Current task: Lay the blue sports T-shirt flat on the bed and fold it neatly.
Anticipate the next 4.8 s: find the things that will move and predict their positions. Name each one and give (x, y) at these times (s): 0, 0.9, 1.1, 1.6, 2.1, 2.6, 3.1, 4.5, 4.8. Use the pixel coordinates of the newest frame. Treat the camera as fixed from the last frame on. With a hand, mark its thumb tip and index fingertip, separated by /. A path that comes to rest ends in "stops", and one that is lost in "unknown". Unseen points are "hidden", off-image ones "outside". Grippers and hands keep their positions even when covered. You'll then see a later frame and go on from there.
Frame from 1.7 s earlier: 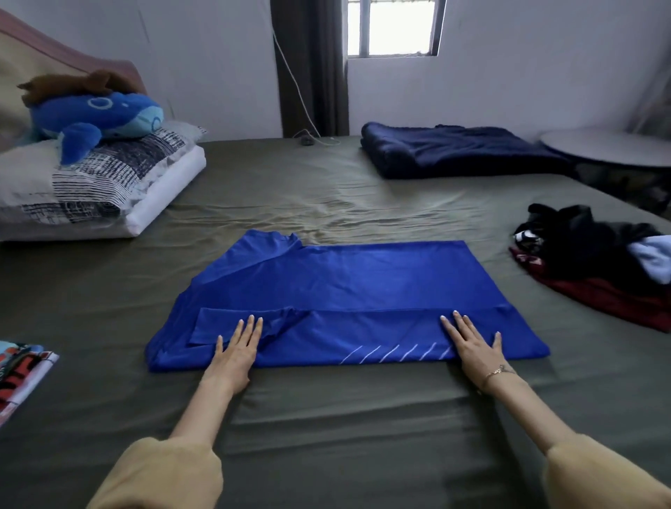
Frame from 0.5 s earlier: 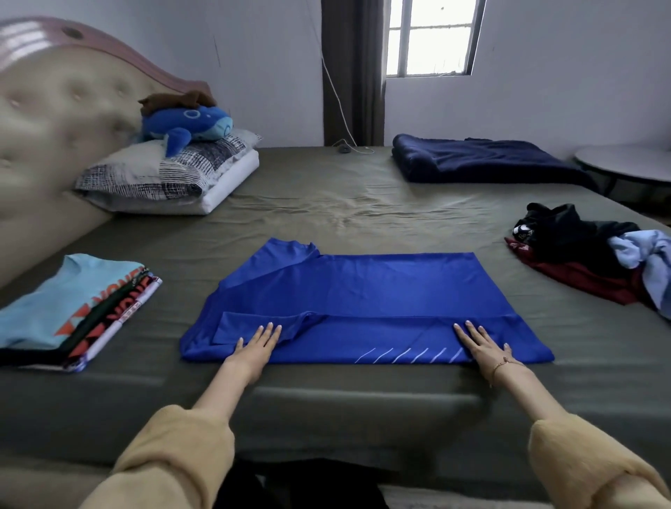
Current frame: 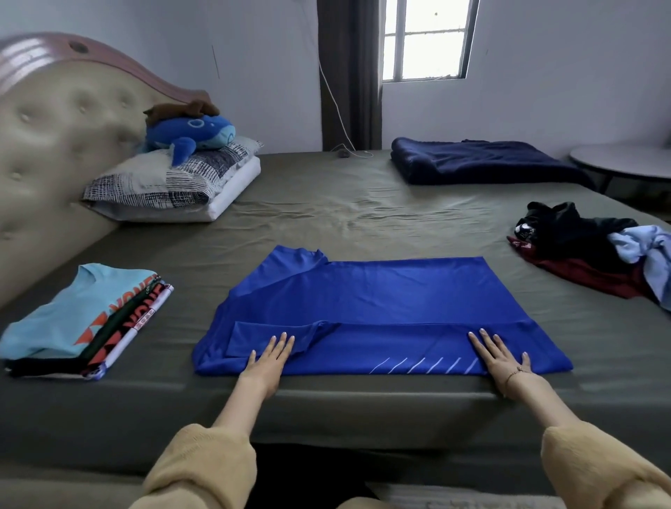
blue sports T-shirt with white stripes: (377, 315) (369, 332) (369, 332) (375, 331) (364, 335) (365, 332) (368, 332) (365, 334) (351, 330)
left hand: (266, 375)/(291, 332) (318, 290)/(326, 292) (331, 274)/(339, 271) (333, 262)/(338, 254) (318, 282)/(327, 279) (314, 301)/(320, 306) (366, 308)/(365, 292) (248, 322)/(255, 319) (231, 317)/(247, 320)
right hand: (492, 378)/(472, 333) (477, 300)/(469, 302) (459, 283)/(451, 269) (455, 269)/(444, 259) (482, 286)/(472, 285) (505, 314)/(501, 309) (460, 309)/(454, 292) (308, 279)/(322, 292) (281, 287)/(286, 286)

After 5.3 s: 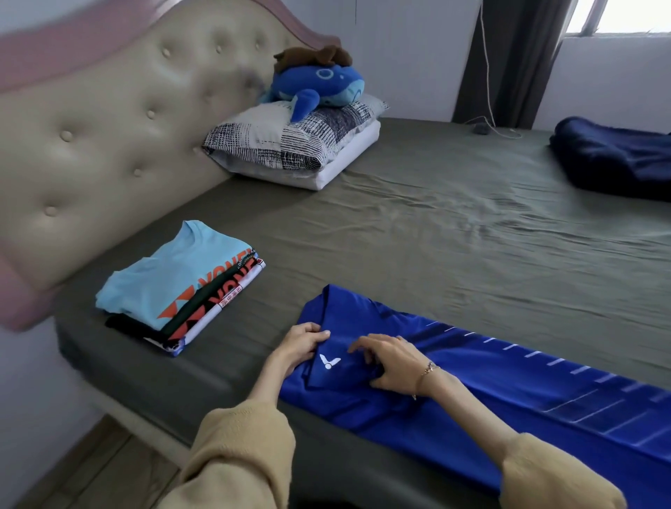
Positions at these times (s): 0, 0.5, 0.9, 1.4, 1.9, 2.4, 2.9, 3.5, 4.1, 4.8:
blue sports T-shirt with white stripes: (493, 399) (497, 408) (479, 405) (489, 409) (491, 404) (508, 416) (508, 416) (508, 416) (519, 419) (419, 386)
left hand: (329, 333)/(328, 335) (326, 328)/(323, 334) (323, 309)/(327, 328) (318, 328)/(322, 330) (321, 324)/(315, 322) (515, 385)/(476, 341) unknown
right hand: (368, 373)/(348, 347) (382, 356)/(380, 361) (397, 315)/(401, 326) (409, 352)/(420, 350) (399, 359)/(394, 336) (580, 417)/(588, 382) outside outside outside (442, 346)/(452, 333)

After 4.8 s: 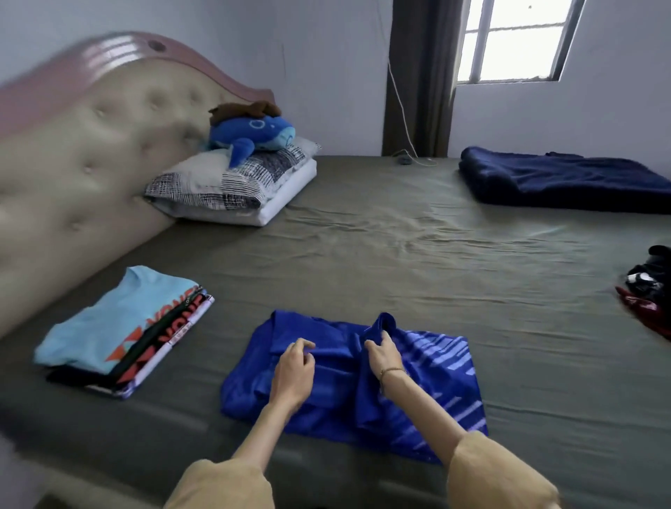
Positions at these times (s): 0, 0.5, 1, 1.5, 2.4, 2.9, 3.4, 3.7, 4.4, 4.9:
blue sports T-shirt with white stripes: (356, 383) (344, 375) (333, 375) (327, 380) (403, 392) (506, 416) (451, 406) (437, 401) (431, 398) (429, 395)
left hand: (306, 351)/(314, 346) (253, 334)/(272, 348) (252, 345)/(248, 344) (315, 363)/(308, 337) (384, 382)/(375, 352) (465, 401)/(466, 384) (387, 383)/(403, 384) (385, 365)/(399, 383) (383, 368)/(384, 384) (398, 360)/(392, 361)
right hand: (367, 343)/(378, 331) (271, 337)/(288, 317) (309, 337)/(306, 330) (361, 355)/(376, 329) (484, 368)/(497, 375) (597, 387)/(611, 400) (456, 361)/(469, 354) (405, 367)/(410, 371) (467, 366)/(485, 358) (458, 349)/(461, 350)

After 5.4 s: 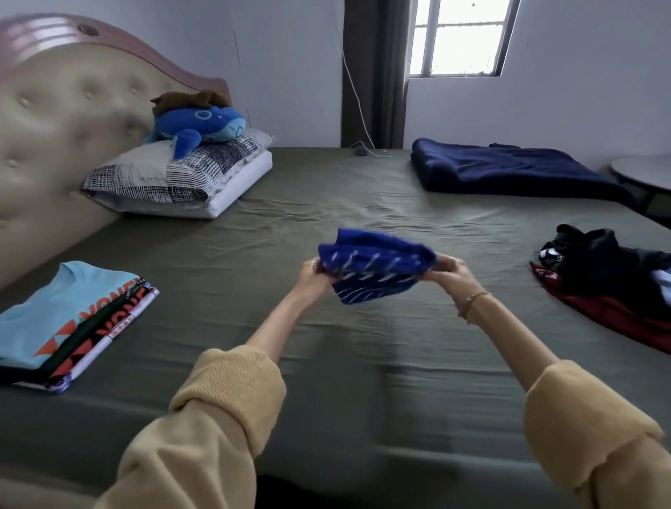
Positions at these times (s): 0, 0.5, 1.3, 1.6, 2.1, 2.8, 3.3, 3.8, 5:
blue sports T-shirt with white stripes: (375, 264) (382, 360) (383, 358) (357, 360) (155, 347) (42, 298) (61, 303) stops
left hand: (333, 274)/(342, 264) (318, 354)/(326, 355) (348, 332)/(335, 343) (326, 327)/(317, 327) (114, 332)/(123, 328) (2, 277)/(6, 269) (26, 282)/(25, 279) (65, 278)/(66, 268) (291, 278)/(297, 269)
right hand: (418, 280)/(411, 259) (442, 370)/(431, 369) (399, 330)/(411, 342) (372, 330)/(370, 335) (188, 316)/(192, 316) (86, 286)/(103, 267) (111, 283)/(123, 285) (99, 277)/(109, 262) (314, 286)/(318, 270)

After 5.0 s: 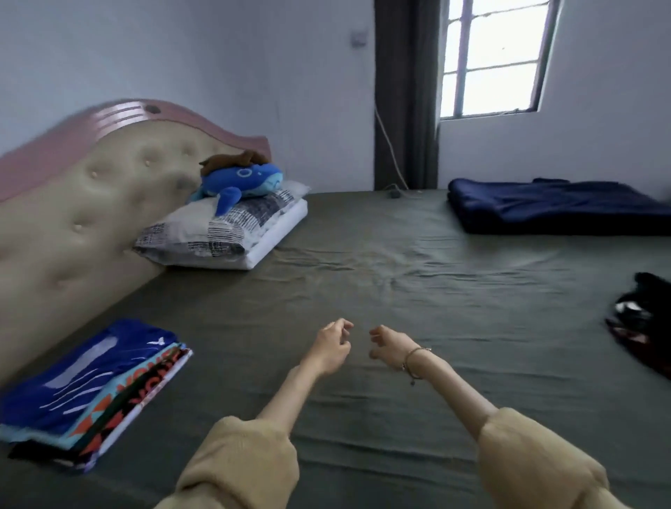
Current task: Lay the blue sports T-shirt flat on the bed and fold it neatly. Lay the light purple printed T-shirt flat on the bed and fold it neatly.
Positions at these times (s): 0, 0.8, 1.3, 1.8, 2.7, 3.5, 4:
light purple printed T-shirt: hidden outside outside outside (494, 398) (490, 398) (434, 374)
left hand: (342, 343)/(348, 330) outside outside (593, 357)/(607, 372) (364, 375)/(364, 359) (464, 331)/(437, 328) (351, 299)/(350, 293)
right hand: (367, 353)/(371, 332) outside outside (598, 382)/(586, 368) (462, 405)/(489, 373) (538, 340)/(534, 337) (483, 325)/(493, 319)

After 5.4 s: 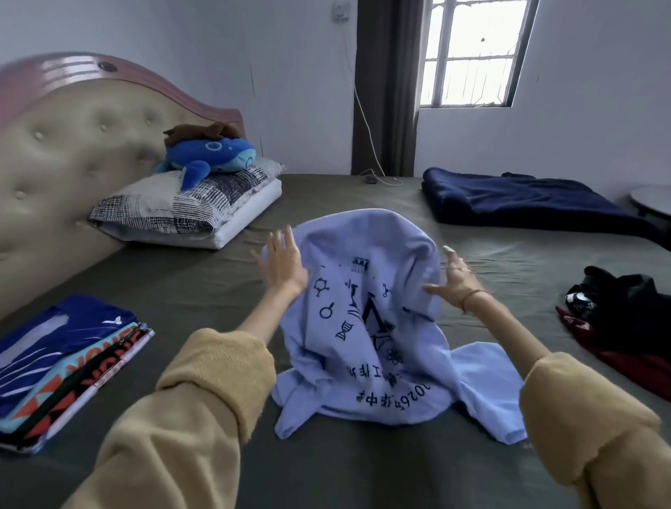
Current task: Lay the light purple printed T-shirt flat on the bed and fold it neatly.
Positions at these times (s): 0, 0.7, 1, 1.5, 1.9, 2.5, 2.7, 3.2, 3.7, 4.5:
light purple printed T-shirt: (367, 325) (377, 337) (372, 332) (357, 352) (339, 339) (253, 373) (256, 350) (352, 351) (349, 310) (383, 292)
left hand: (300, 264)/(287, 229) (343, 367)/(347, 367) (288, 333)/(290, 326) (370, 372)/(363, 386) (310, 349)/(315, 357) (199, 369)/(214, 354) (187, 318)/(181, 294) (274, 324)/(282, 327) (273, 237)/(270, 232) (302, 310)/(304, 301)
right hand: (422, 289)/(442, 253) (402, 390)/(414, 389) (427, 367)/(435, 354) (360, 407)/(346, 396) (393, 369)/(395, 359) (356, 351)/(350, 343) (387, 316)/(386, 302) (440, 255)/(428, 279) (412, 233)/(433, 232) (471, 334)/(470, 331)

